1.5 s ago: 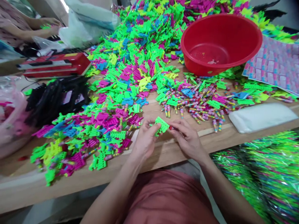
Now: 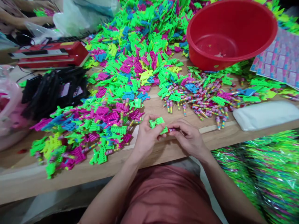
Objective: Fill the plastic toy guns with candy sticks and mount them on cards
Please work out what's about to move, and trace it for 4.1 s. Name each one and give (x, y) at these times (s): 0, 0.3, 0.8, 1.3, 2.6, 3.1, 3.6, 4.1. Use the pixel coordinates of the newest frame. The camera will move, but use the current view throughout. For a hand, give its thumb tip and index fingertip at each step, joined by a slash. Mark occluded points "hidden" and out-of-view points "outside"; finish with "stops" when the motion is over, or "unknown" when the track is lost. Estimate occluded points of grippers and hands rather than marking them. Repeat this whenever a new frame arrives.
green toy gun: (159, 124) (160, 130) (163, 133) hidden (108, 118) stops
green toy gun: hidden hidden hidden hidden (162, 107) (156, 111) (158, 114) (158, 119)
pink wrapped candy stick: hidden hidden hidden hidden (174, 114) (169, 120) (168, 122) (170, 126)
left hand: (166, 123)/(158, 119) (165, 122)/(159, 123) (171, 128)/(164, 128) (117, 108)/(102, 86) (174, 109)/(163, 105) (166, 110)/(154, 108) (167, 115)/(157, 110) (165, 115)/(161, 113)
right hand: (171, 132)/(166, 127) (171, 136)/(161, 124) (171, 136)/(167, 131) (169, 115)/(164, 110) (174, 116)/(170, 111) (169, 123)/(165, 117) (169, 123)/(166, 122) (169, 128)/(161, 115)

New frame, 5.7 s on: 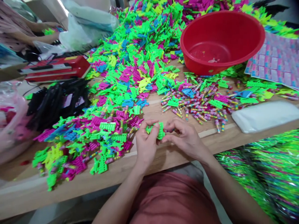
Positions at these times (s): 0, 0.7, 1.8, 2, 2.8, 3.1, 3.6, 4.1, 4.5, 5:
green toy gun: (157, 130) hidden (92, 129) (92, 129) (92, 129) (92, 129) (92, 129) (92, 129) (92, 129) hidden
green toy gun: (173, 103) (173, 103) (165, 112) (162, 116) (160, 119) (161, 122) (160, 127) (162, 133) (154, 136) hidden
pink wrapped candy stick: hidden hidden (175, 118) (173, 120) (171, 125) (171, 128) (170, 131) (170, 134) (162, 136) hidden
left hand: (160, 124)/(157, 124) (104, 96)/(85, 80) (171, 112)/(165, 108) (169, 115)/(161, 112) (165, 118)/(159, 112) (167, 123)/(164, 116) (164, 119)/(161, 117) (168, 126)/(164, 126) (159, 127)/(157, 127) unknown
right hand: (162, 137)/(167, 134) (177, 113)/(174, 114) (176, 121)/(172, 117) (173, 123)/(169, 118) (173, 127)/(166, 124) (173, 129)/(168, 129) (171, 134)/(161, 125) (169, 136)/(165, 135) (162, 135)/(158, 133) (161, 112)/(161, 111)

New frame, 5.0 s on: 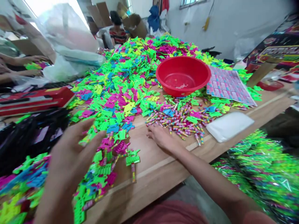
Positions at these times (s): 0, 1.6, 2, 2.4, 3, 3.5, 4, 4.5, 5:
green toy gun: hidden hidden (147, 130) (143, 139) (143, 145) (143, 148) (144, 154) (145, 157) hidden
pink wrapped candy stick: hidden hidden (157, 134) (153, 144) (154, 149) (153, 153) (154, 155) (152, 155) hidden
right hand: (148, 134)/(148, 133) (158, 131)/(155, 126) (157, 137)/(154, 132) (155, 147)/(150, 142) (155, 151)/(149, 147) (154, 154)/(147, 154) (153, 157)/(145, 147) (152, 157)/(144, 153) (154, 135)/(151, 132)

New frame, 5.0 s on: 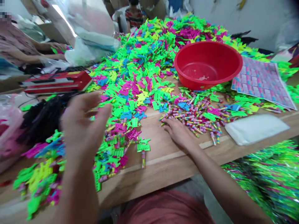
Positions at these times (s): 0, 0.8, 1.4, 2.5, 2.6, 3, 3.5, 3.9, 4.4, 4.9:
green toy gun: hidden hidden (153, 123) (152, 135) (153, 136) (153, 137) (153, 141) (154, 143) (155, 148) (157, 150)
pink wrapped candy stick: hidden hidden hidden (163, 140) (163, 140) (163, 143) (163, 145) (167, 147) (165, 150) (164, 150)
right hand: (166, 126)/(163, 123) (164, 124)/(164, 120) (163, 127)/(161, 123) (164, 141)/(157, 137) (164, 142)/(157, 138) (165, 144)/(158, 141) (164, 146)/(158, 146) (166, 150)/(159, 141) (166, 151)/(155, 145) (167, 151)/(160, 150)

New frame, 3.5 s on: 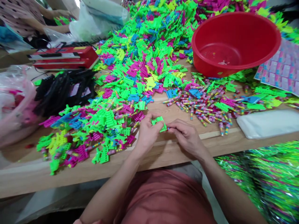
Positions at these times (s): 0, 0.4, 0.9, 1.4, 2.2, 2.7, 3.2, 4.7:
green toy gun: (159, 123) (160, 126) (161, 130) (162, 132) hidden hidden hidden hidden
heap of candy-filled toy guns: (91, 131) (91, 131) (91, 131) (91, 131) (73, 141) (97, 128) (115, 114) (120, 114)
left hand: (164, 122)/(161, 118) (164, 119)/(160, 119) (165, 122)/(162, 123) (168, 126)/(165, 127) (22, 153)/(11, 151) (89, 137)/(77, 133) (100, 131)/(87, 123) outside
right hand: (170, 129)/(164, 128) (172, 133)/(166, 124) (171, 134)/(162, 127) (172, 134)/(165, 133) (121, 127)/(118, 113) (122, 135)/(114, 119) (135, 125)/(129, 107) (127, 159)/(126, 159)

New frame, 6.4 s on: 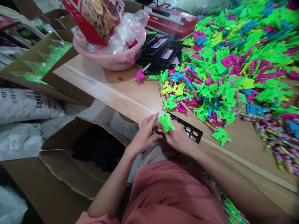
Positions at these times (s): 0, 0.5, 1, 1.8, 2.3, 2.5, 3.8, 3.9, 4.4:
green toy gun with candy stick: (165, 122) (160, 120) (154, 118) (160, 118) (164, 119) (165, 121) (156, 116) (157, 117) (159, 120)
green toy gun with candy stick: (221, 136) (220, 138) (218, 139) (215, 130) (189, 119) (181, 121) (166, 122) (166, 123) (167, 128)
green toy gun with candy stick: hidden hidden hidden hidden hidden hidden (198, 121) (193, 121) (183, 124)
right hand: (162, 130)/(156, 128) (198, 123)/(195, 123) (218, 144)/(214, 136) (211, 141)/(213, 138) (173, 128)/(175, 127) (172, 129)/(170, 128) (184, 126)/(186, 125) (180, 129)/(179, 127) (175, 132)/(171, 132)

